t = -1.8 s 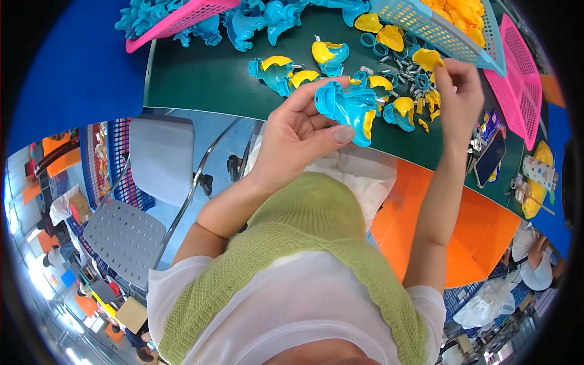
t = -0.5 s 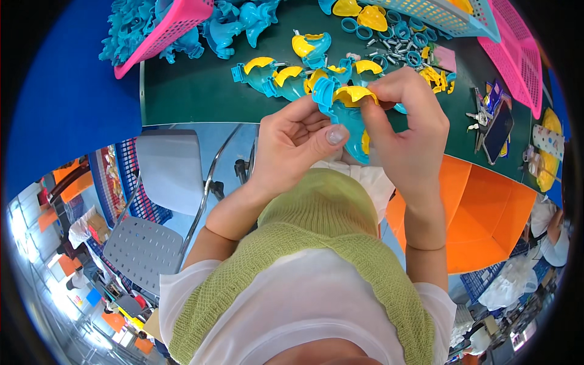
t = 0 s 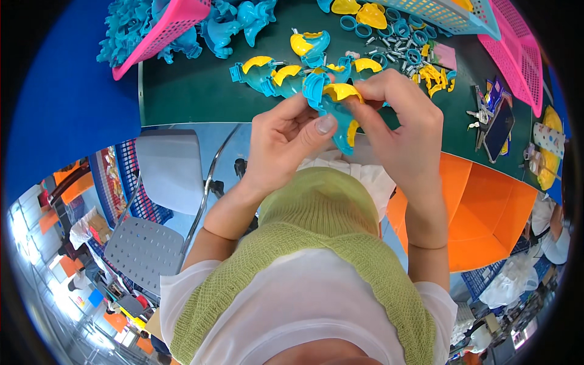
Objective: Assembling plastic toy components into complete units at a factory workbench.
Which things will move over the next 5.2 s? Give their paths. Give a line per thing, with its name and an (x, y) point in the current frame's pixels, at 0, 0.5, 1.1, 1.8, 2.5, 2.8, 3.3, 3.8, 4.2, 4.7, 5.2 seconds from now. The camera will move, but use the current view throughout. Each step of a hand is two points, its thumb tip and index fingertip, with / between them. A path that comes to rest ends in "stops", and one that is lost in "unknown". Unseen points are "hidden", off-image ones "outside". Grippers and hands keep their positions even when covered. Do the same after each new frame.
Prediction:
teal toy body half: (334, 114) (338, 115) (345, 134) (352, 115) stops
yellow belly shell: (342, 91) (348, 97) (356, 115) (355, 100) stops
teal toy body half: (255, 18) (255, 18) (255, 18) (255, 18) (234, 16) (265, 50) (312, 98) (342, 116) (346, 117) (346, 126) (330, 118)
small metal spring: hidden hidden hidden hidden hidden hidden hidden (420, 99) (386, 119) (384, 122) (363, 127)
left hand: (334, 124)/(337, 93) (342, 133)/(340, 93) (356, 155)/(339, 99) (243, 50)/(240, 41) (217, 8)/(219, 4) (230, 42)/(264, 23) (298, 95)/(311, 69) (347, 141)/(336, 84) (355, 148)/(343, 90) (358, 162)/(347, 105) (355, 129)/(344, 96)
right hand: (362, 102)/(368, 94) (365, 105)/(368, 97) (374, 140)/(376, 123) (371, 126)/(378, 118) (438, 84)/(437, 76) (428, 84)/(428, 79) (426, 75)/(431, 74) (422, 107)/(427, 95) (389, 131)/(395, 121) (386, 133)/(394, 122) (364, 139)/(373, 129)

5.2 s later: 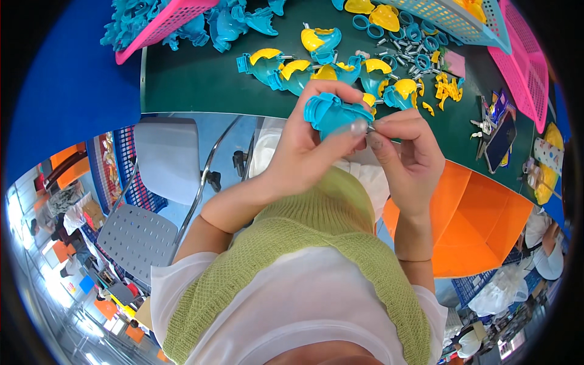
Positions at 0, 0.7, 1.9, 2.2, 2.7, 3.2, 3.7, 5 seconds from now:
teal toy body half: (338, 117) (318, 116) (351, 112) (348, 112) (345, 113) (349, 107) (343, 107) (352, 113)
small metal spring: (370, 129) (349, 135) hidden hidden hidden hidden hidden (367, 79)
yellow belly shell: (385, 17) (385, 17) (375, 88) (357, 89) (354, 91) (364, 92) (351, 87) (337, 93)
left hand: (362, 130)/(353, 95) (342, 124)/(336, 106) (355, 143)/(340, 87) (353, 143)/(334, 93) (350, 142)/(335, 96) (355, 139)/(343, 97) (346, 131)/(331, 87) (365, 141)/(345, 69)
right hand: (370, 140)/(380, 131) (356, 143)/(363, 139) (396, 85)/(399, 71) (379, 97)/(383, 88) (374, 101)/(376, 88) (376, 97)/(377, 84) (371, 105)/(365, 83) (445, 110)/(451, 108)

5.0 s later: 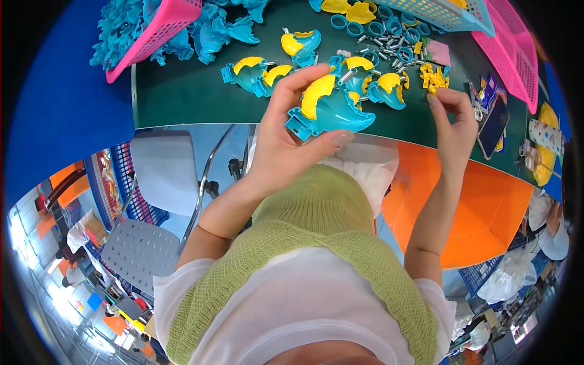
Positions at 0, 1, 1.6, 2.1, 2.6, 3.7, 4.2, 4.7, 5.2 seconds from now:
teal toy body half: (334, 113) (342, 130) (337, 132) (354, 134) (345, 134) (343, 126) (360, 144) (422, 107) (422, 107)
small metal spring: (346, 78) (349, 79) (356, 89) (376, 98) (380, 88) (365, 79) hidden hidden hidden
yellow belly shell: (317, 95) (330, 110) (315, 113) (331, 117) (345, 111) (343, 104) (373, 125) (425, 96) (425, 96)
small yellow curved piece: (433, 89) (359, 102) (361, 107) (395, 100) (372, 106) (367, 106) (391, 131) (435, 104) (435, 104)
teal toy body half: (242, 31) (242, 31) (242, 31) (242, 31) (242, 31) (242, 31) (242, 31) (242, 31) (245, 15)
left hand: (349, 139)/(324, 70) (356, 148)/(332, 80) (354, 160)/(326, 83) (375, 164)/(352, 87) (373, 151)/(367, 81) (365, 152)/(346, 72) (373, 172)/(376, 93) (239, 36)/(230, 28) (253, 27)/(237, 18)
right hand: (431, 100)/(437, 98) (364, 114)/(373, 105) (374, 117)/(375, 99) (407, 110)/(410, 85) (381, 123)/(392, 109) (373, 120)/(379, 107) (388, 144)/(392, 126) (438, 116)/(441, 109) (443, 84)/(445, 78)

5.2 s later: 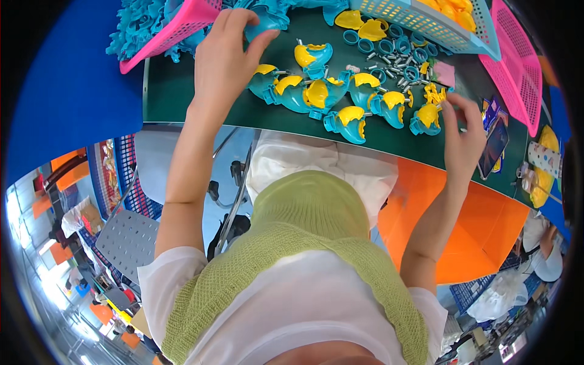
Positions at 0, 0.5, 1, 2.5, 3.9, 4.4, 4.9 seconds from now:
teal toy body half: (263, 23) (305, 89) (342, 107) (310, 116) (346, 121) (350, 127) (344, 127)
small metal spring: hidden hidden (400, 112) (350, 126) hidden hidden hidden
yellow belly shell: (372, 30) (372, 30) (372, 30) (372, 30) (389, 92) (370, 100) (358, 103)
left hand: (270, 35)/(255, 25) (317, 107)/(309, 51) (351, 143)/(334, 80) (331, 109)/(316, 95) (357, 160)/(340, 104) (359, 167)/(345, 108) (357, 165)/(342, 104)
right hand: (446, 105)/(449, 99) (399, 71)/(403, 67) (407, 115)/(411, 102) (364, 127)/(368, 108) (388, 92)/(400, 71) (379, 105)/(389, 94) (368, 111)/(379, 102)

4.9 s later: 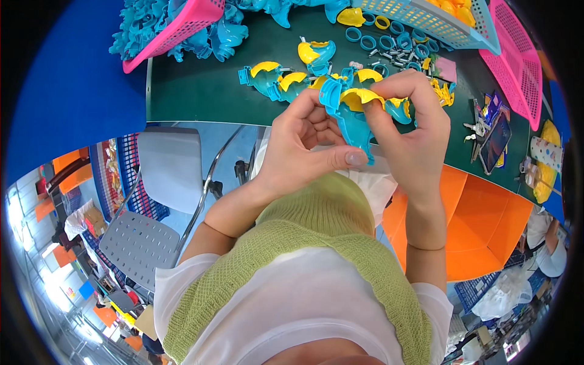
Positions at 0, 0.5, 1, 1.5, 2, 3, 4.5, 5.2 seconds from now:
teal toy body half: (349, 120) (345, 118) (336, 111) (339, 116) (372, 122) (375, 117) (393, 147) (376, 135)
small metal spring: hidden hidden hidden hidden (361, 90) (354, 88) (385, 120) (368, 96)
yellow belly shell: (361, 98) (358, 99) (358, 102) (353, 94) (344, 114) (346, 115) (366, 150) (356, 128)
small yellow curved piece: hidden hidden hidden hidden hidden (443, 79) (406, 101) (384, 114)
left hand: (363, 157)/(346, 99) (359, 155)/(344, 104) (353, 154)/(340, 101) (357, 139)/(329, 84) (351, 141)/(350, 88) (351, 141)/(348, 93) (366, 185)/(377, 117) (363, 157)/(357, 99)
right hand: (372, 105)/(382, 95) (373, 106)/(382, 98) (365, 113)/(365, 97) (374, 133)/(376, 117) (410, 123)/(409, 105) (447, 78)/(449, 76) (402, 112)/(404, 88) (396, 126)/(396, 103)

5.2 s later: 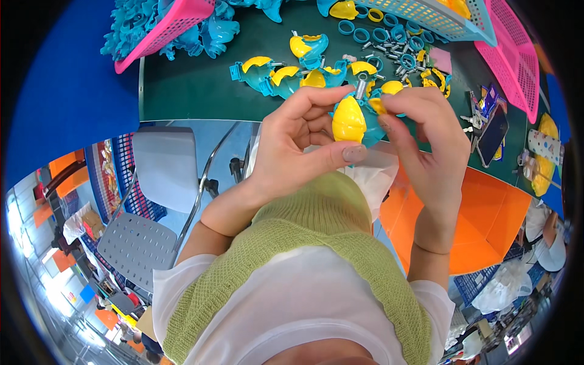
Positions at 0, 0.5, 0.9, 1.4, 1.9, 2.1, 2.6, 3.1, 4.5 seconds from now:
teal toy body half: (370, 128) (365, 135) (364, 135) (347, 129) (352, 44) (359, 44) stops
small metal spring: (361, 89) (359, 95) (360, 98) (347, 97) (353, 66) (356, 54) (361, 24) stops
yellow belly shell: (349, 120) (345, 128) (345, 129) (328, 122) (339, 37) (346, 35) stops
small yellow curved piece: (378, 106) (371, 116) (370, 118) (353, 111) (362, 34) (367, 38) stops
teal toy body half: (269, 7) (269, 7) (269, 7) (269, 7) (269, 7) (269, 7) outside (359, 79) (351, 105)
left hand: (358, 151)/(350, 92) (354, 153)/(346, 97) (351, 156)/(349, 102) (332, 142)/(332, 93) (263, 34)/(260, 25) (286, 15)/(274, 15) (285, 8)/(279, 26) (337, 123)/(325, 64) (354, 137)/(348, 76)
right hand: (390, 118)/(390, 94) (379, 129)/(383, 110) (383, 126)/(382, 110) (366, 125)/(370, 115) (371, 41)/(374, 36) (381, 41)/(383, 33) (380, 60)/(376, 37) (374, 95)/(368, 70) (428, 67)/(432, 55)

